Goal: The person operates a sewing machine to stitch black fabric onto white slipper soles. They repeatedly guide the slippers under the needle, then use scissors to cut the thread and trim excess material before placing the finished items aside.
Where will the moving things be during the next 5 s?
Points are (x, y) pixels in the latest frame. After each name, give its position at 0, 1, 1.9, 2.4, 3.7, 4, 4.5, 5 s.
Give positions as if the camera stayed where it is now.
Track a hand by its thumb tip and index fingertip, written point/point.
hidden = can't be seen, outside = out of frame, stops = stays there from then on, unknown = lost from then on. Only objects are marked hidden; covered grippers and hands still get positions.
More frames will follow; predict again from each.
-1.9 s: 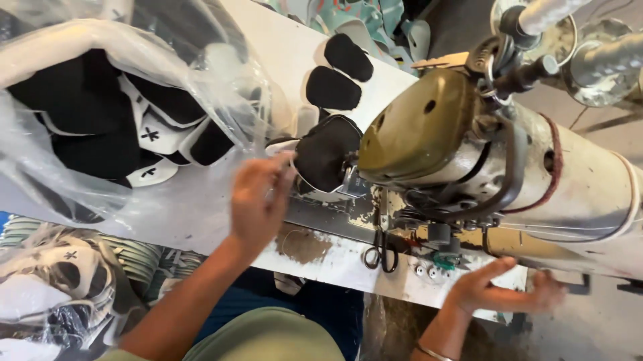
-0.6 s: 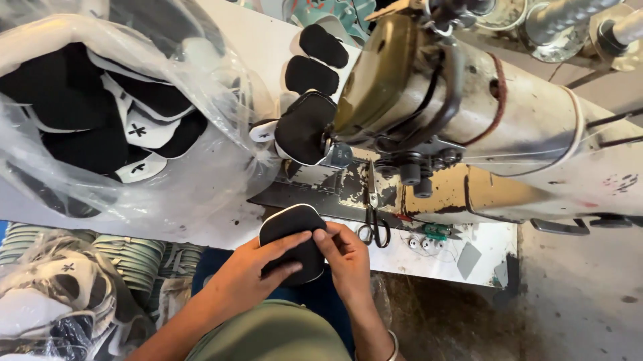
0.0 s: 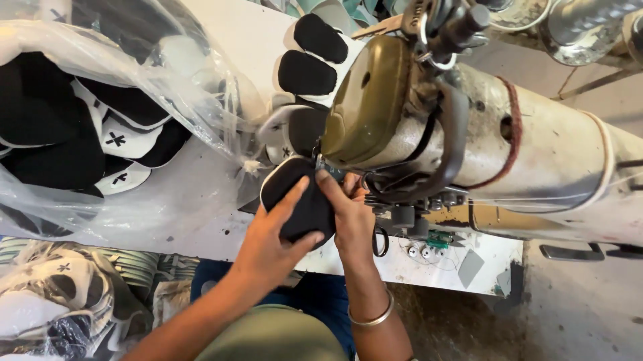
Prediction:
black and white slipper piece: (298, 201) (287, 150) (268, 150) (278, 176) (314, 140) (299, 116) stops
black and white slipper piece: (131, 104) (131, 104) (131, 104) (131, 104) (131, 104) (102, 107) (150, 150) (249, 243)
left hand: (319, 240)/(304, 182) (282, 187)/(308, 126) (258, 167)/(242, 137) (285, 212)/(284, 192) (303, 163)/(309, 144) (142, 125)/(88, 117) (155, 175)/(110, 154) (252, 266)/(265, 239)
right hand: (325, 177)/(348, 193) (310, 188)/(325, 192) (312, 180)/(332, 192) (317, 182)/(334, 194) (502, 241)/(511, 254) (475, 240)/(492, 237) (268, 256)/(276, 238) (281, 265)/(277, 240)

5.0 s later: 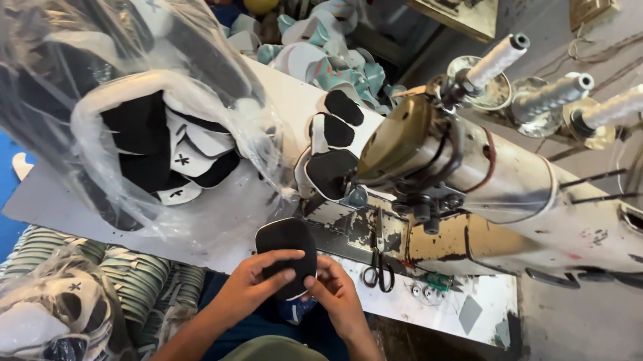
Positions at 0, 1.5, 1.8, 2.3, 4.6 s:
black and white slipper piece: (286, 256) (327, 189) (328, 181) (317, 178) (329, 178)
left hand: (288, 274)/(300, 253) (327, 215)/(345, 174) (328, 209)/(349, 167) (337, 211)/(330, 168) (161, 184)/(154, 163)
right hand: (310, 277)/(305, 258) (339, 220)/(350, 223) (340, 215)/(351, 224) (351, 209)/(358, 221) unknown

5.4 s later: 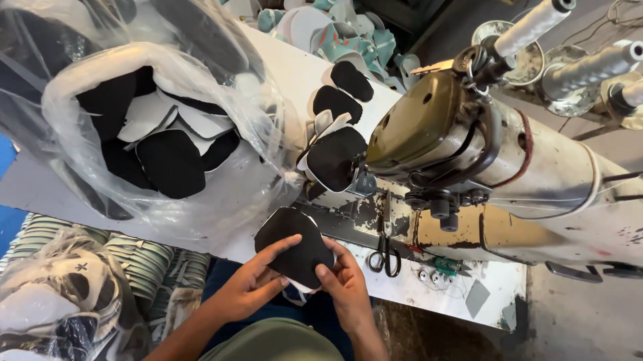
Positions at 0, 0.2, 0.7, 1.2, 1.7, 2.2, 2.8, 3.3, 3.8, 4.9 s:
black and white slipper piece: (294, 247) (297, 251) (294, 245) (294, 249) (297, 250) (325, 239) (332, 190) (338, 168) (342, 152) (321, 184)
left hand: (287, 281)/(298, 239) (288, 288)/(299, 243) (288, 287)/(299, 247) (285, 276)/(295, 247) (305, 283)/(313, 261) (337, 273)/(342, 232) (342, 221)/(349, 179) (340, 195)/(356, 158) (346, 178)/(358, 142) (324, 206)/(321, 190)
right hand: (322, 269)/(324, 240) (311, 305)/(331, 252) (319, 286)/(318, 274) (314, 291)/(309, 281) (325, 281)/(335, 251) (352, 235)/(349, 224) (354, 206)/(370, 208) (354, 201)/(366, 207) (359, 190)/(371, 204) (365, 191)/(375, 205)

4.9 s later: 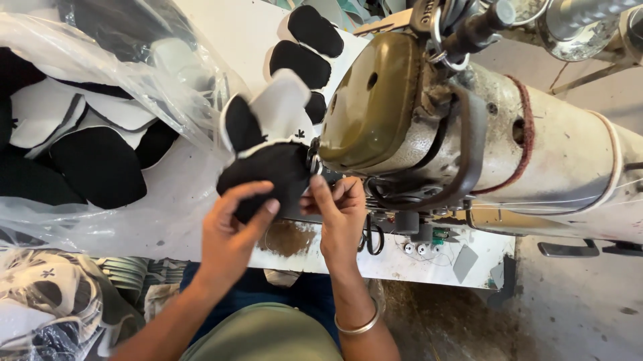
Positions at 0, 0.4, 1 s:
black and white slipper piece: (265, 180) (275, 174) (273, 148)
left hand: (272, 207)/(267, 188) (291, 212)/(286, 187) (295, 182)/(290, 152)
right hand: (320, 181)/(336, 196) (310, 192)/(330, 196) (475, 220)/(498, 236)

